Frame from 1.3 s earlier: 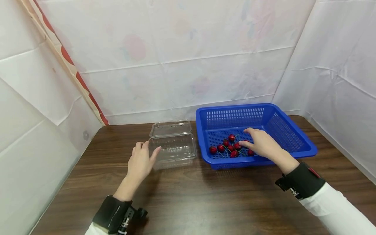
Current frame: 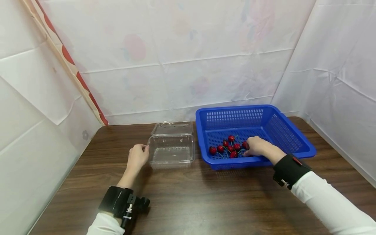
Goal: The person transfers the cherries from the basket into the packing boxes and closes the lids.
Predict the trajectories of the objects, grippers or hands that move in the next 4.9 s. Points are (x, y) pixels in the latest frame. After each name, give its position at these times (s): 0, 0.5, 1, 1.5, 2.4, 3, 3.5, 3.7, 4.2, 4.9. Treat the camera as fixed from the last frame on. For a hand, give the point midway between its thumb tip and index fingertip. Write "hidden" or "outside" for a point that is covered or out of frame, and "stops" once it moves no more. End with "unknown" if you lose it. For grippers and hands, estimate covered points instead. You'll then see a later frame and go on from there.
clear plastic clamshell box: (172, 144) (172, 146) (172, 150) (172, 152) (172, 155) stops
pair of red cherries: (246, 147) (246, 147) (246, 146) (247, 146) (246, 142) (235, 140) (222, 145) (216, 147) (202, 151) (182, 156)
left hand: (142, 147) (142, 152) (141, 157) (142, 160) (141, 165) stops

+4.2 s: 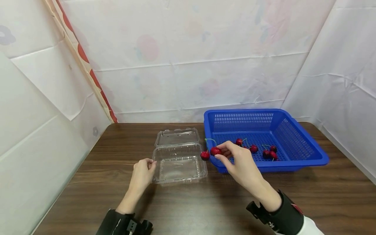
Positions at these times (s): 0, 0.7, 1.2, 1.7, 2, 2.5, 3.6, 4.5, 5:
pair of red cherries: (210, 153) (190, 158) (182, 164) (180, 170) stops
right hand: (211, 154) (189, 158) (180, 164) (176, 169) (177, 170) (178, 171) (178, 171) (189, 159) (203, 151)

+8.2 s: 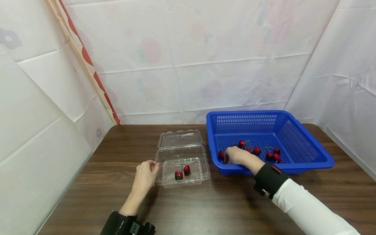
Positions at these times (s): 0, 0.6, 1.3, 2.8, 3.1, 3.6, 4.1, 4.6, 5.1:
pair of red cherries: hidden hidden hidden (231, 144) (230, 142) (226, 140) (214, 141) (200, 144) (190, 147)
right hand: (221, 165) (221, 165) (221, 161) (225, 146) (224, 143) (219, 142) (207, 142) (194, 146) (183, 149)

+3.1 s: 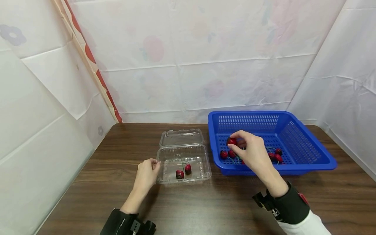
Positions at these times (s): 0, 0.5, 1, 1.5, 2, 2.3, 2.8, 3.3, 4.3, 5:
pair of red cherries: (232, 142) (228, 140) (216, 141) (202, 143) (192, 147) (190, 149) (188, 153) (188, 157) (191, 164) (191, 167)
right hand: (225, 143) (221, 142) (209, 142) (196, 145) (185, 148) (182, 151) (180, 154) (180, 157) (183, 165) (183, 167)

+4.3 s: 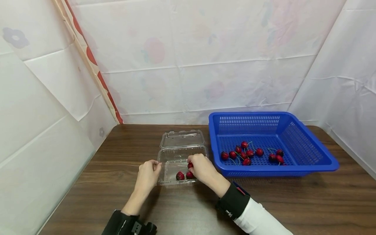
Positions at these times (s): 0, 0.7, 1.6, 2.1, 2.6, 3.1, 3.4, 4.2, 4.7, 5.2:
right hand: (184, 166) (183, 168) (183, 165) (190, 162) (204, 155) (220, 149) (225, 148) (234, 151) (238, 159) (241, 162)

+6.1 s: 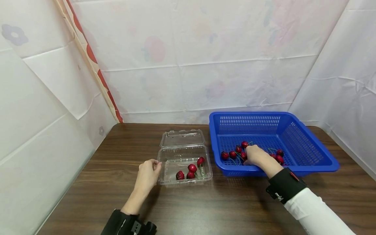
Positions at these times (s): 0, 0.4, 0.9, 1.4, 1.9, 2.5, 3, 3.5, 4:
pair of red cherries: (244, 158) (243, 157) (241, 154) (240, 150) (237, 148) (234, 145) (229, 144) (219, 145) (206, 147)
right hand: (241, 163) (241, 161) (240, 157) (238, 154) (236, 151) (233, 149) (228, 149) (218, 151) (204, 153)

